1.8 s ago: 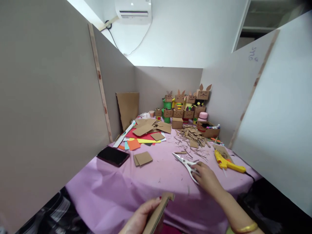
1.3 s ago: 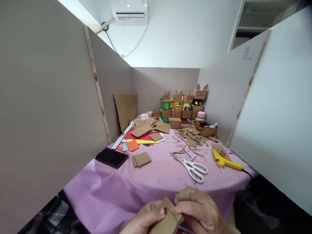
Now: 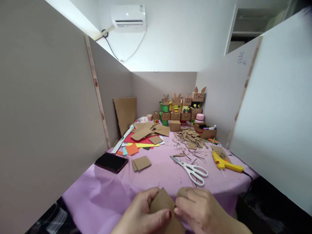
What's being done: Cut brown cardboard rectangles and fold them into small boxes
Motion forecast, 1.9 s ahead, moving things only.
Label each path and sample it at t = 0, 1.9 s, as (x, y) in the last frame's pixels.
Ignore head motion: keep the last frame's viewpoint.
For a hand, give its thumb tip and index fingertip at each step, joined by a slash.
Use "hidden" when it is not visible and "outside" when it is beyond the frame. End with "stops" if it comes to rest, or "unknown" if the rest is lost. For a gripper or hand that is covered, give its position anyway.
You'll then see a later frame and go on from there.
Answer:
right hand: (176, 208)/(180, 216) (194, 176)/(190, 170)

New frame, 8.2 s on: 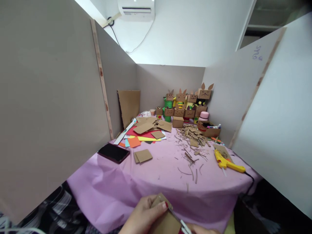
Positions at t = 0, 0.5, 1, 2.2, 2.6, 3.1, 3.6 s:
white-handled scissors: hidden hidden hidden (180, 168) (181, 168) (182, 168) (187, 178)
small stack of brown cardboard rectangles: (165, 218) (163, 218) (166, 190) (167, 169) (167, 169) (166, 169) (168, 176)
left hand: (169, 204)/(169, 212) (167, 203)/(164, 212) (171, 187)/(171, 182) (169, 165)/(170, 164) (169, 166)/(170, 165) (170, 166)/(169, 163) (173, 172)/(172, 168)

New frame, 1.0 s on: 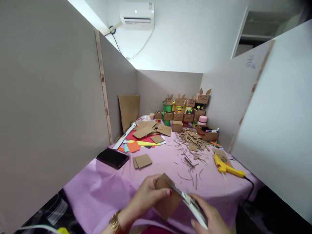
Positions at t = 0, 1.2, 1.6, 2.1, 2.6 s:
white-handled scissors: hidden (181, 173) (181, 173) (182, 173) (187, 184)
small stack of brown cardboard rectangles: (167, 196) (167, 175) (167, 175) (166, 175) (169, 182)
left hand: (172, 193)/(171, 188) (169, 170)/(171, 169) (169, 171)/(171, 170) (170, 171)/(170, 168) (173, 177)/(173, 174)

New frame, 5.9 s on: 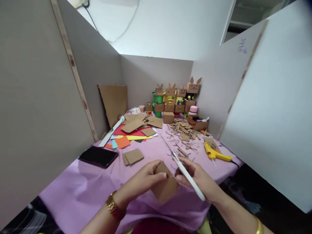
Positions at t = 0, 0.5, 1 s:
white-handled scissors: (179, 164) (176, 163) (173, 163)
small stack of brown cardboard rectangles: (164, 183) (161, 171) (156, 181)
left hand: (171, 176)/(170, 175) (164, 173)/(164, 166) (159, 184)/(161, 174)
right hand: (174, 179)/(170, 160) (168, 172)/(172, 157) (165, 174)/(167, 160)

